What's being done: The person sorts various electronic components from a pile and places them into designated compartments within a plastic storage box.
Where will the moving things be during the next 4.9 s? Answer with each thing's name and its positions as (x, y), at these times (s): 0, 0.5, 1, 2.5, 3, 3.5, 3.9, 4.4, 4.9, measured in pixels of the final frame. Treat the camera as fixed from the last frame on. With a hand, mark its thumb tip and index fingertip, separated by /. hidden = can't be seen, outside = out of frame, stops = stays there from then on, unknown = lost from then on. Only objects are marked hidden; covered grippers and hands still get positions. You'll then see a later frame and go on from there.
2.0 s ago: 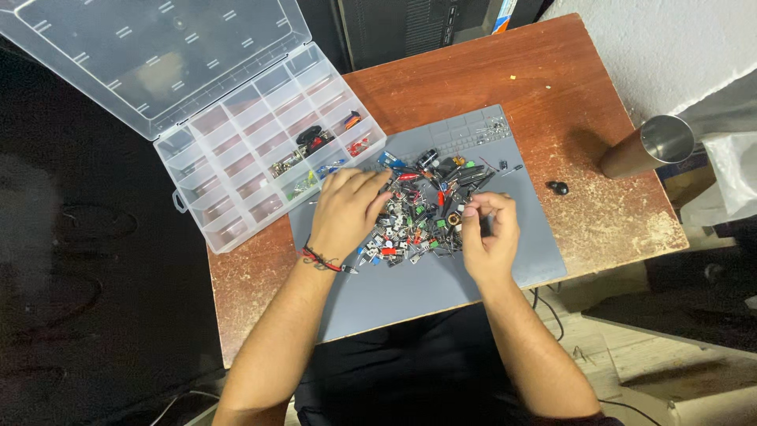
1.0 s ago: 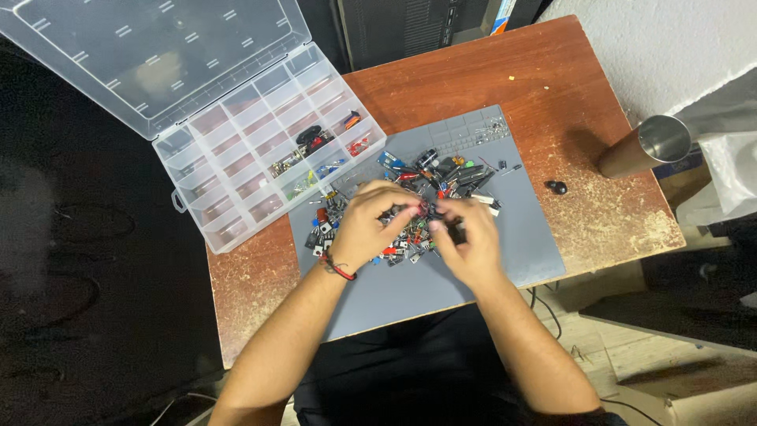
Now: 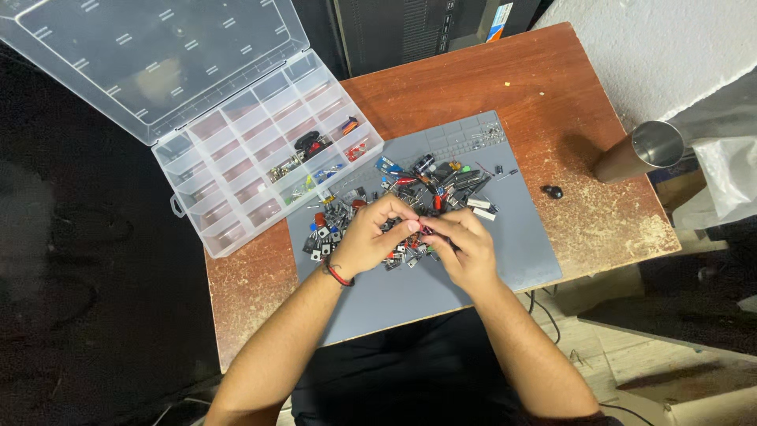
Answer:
black earbud: hidden hidden hidden hidden hidden hidden (539, 225) (549, 209) (552, 207)
small red coil component: (426, 228) (424, 228) (429, 228) (382, 190) (380, 190) (375, 189) (382, 193) stops
left hand: (415, 224)/(415, 219) (422, 228)/(418, 222) (423, 231)/(424, 225) (380, 193)/(376, 187) (380, 193)/(375, 186) (378, 196)/(375, 182) (382, 196)/(382, 185) (382, 197)/(384, 187) (383, 199)/(385, 192)

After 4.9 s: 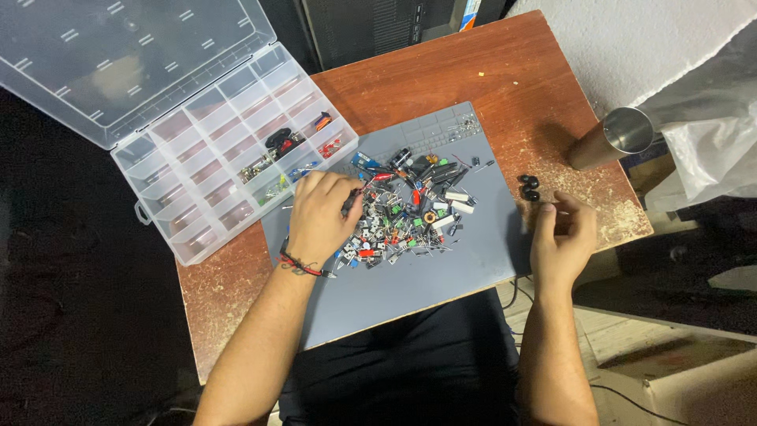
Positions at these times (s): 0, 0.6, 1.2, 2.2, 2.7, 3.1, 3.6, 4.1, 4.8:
left hand: (360, 195)/(361, 187) (365, 198)/(366, 197) (393, 232)/(398, 205) (383, 224)/(383, 222) (379, 212)/(385, 206) (340, 194)/(355, 185) (330, 191)/(350, 188) (320, 186)/(337, 183) (346, 220)/(337, 217)
right hand: (551, 206)/(557, 194) (565, 212)/(573, 201) (443, 228)/(436, 212) (393, 235)/(393, 219) (400, 214)/(396, 209) (385, 232)/(379, 217) (394, 222)/(389, 205) (382, 237)/(380, 223) (453, 191)/(444, 189)

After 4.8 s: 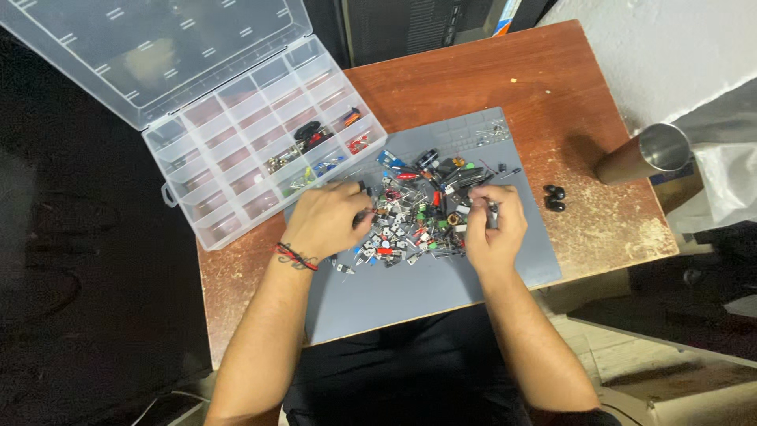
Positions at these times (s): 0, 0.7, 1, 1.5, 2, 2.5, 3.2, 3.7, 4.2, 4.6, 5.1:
blue circuit module: (393, 162) (393, 162) (393, 162) (386, 172) (378, 183) (379, 179) (383, 178) (382, 172) (295, 141) (244, 177) (249, 179)
left hand: (371, 218)/(361, 215) (408, 228)/(405, 207) (368, 188)/(375, 178) (377, 190)/(373, 190) (380, 187)/(379, 171) (376, 187)/(371, 167) (372, 182)/(378, 174) (373, 181)/(377, 174) (282, 163)/(280, 165) (240, 188)/(236, 187) (241, 186)/(243, 186)
right hand: (483, 197)/(474, 193) (472, 192)/(468, 185) (400, 180)/(407, 164) (396, 182)/(395, 173) (390, 189)/(387, 185) (399, 181)/(391, 167) (394, 172)/(393, 169) (394, 170)/(391, 171) (414, 157)/(420, 127) (410, 158)/(415, 130) (411, 157)/(415, 132)

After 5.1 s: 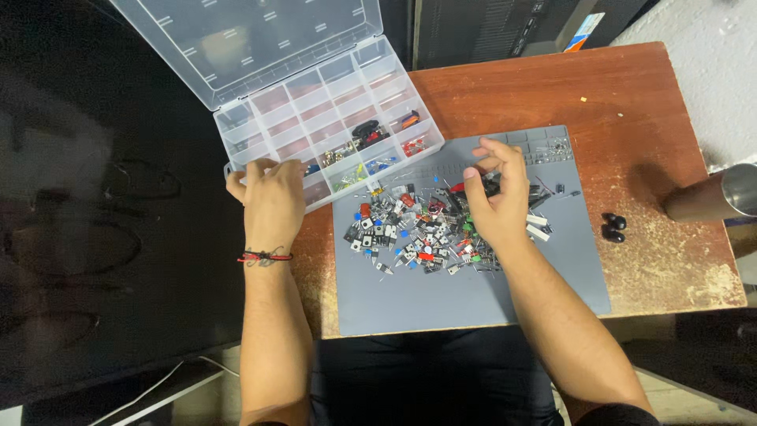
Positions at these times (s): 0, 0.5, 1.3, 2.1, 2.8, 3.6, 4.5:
small circuit board with silver parts: hidden hidden hidden (381, 211) (415, 196) (420, 199) (311, 167)
left hand: (299, 174)/(299, 174) (299, 183)/(303, 169) (386, 200)/(405, 183) (386, 222)/(377, 207) (410, 198)/(421, 195) (416, 211)/(419, 184) (303, 170)/(294, 147)
right hand: (473, 167)/(482, 142) (475, 166)/(485, 142) (521, 162)/(536, 146) (524, 160)/(531, 148) (432, 202)/(421, 190) (433, 200)/(427, 187) (473, 173)/(479, 155)

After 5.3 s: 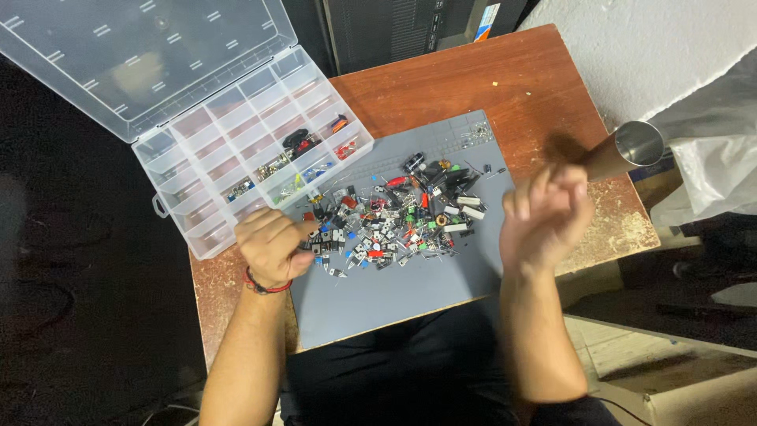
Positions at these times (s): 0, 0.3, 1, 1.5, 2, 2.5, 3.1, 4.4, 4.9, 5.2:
left hand: (316, 261)/(310, 240) (295, 276)/(307, 238) (287, 292)/(306, 241) (284, 297)/(311, 236) (283, 298)/(311, 237) (289, 294)/(309, 239) (291, 288)/(312, 235) (296, 279)/(308, 236) (298, 276)/(307, 237) (297, 273)/(306, 235)
right hand: (584, 183)/(565, 181) (580, 240)/(532, 238) (598, 255)/(532, 242) (506, 203)/(501, 191) (473, 190)/(469, 185) stops

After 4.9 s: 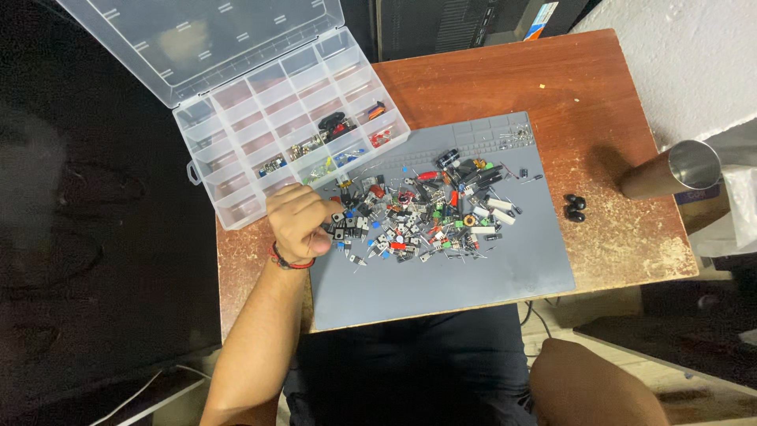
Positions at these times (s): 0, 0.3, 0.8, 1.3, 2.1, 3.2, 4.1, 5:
left hand: (324, 259)/(335, 221) (323, 255)/(333, 219) (321, 254)/(332, 221) (354, 230)/(362, 204) (394, 205)/(397, 198) (391, 202)/(398, 198) (395, 209)/(397, 197) (395, 209)/(396, 197)

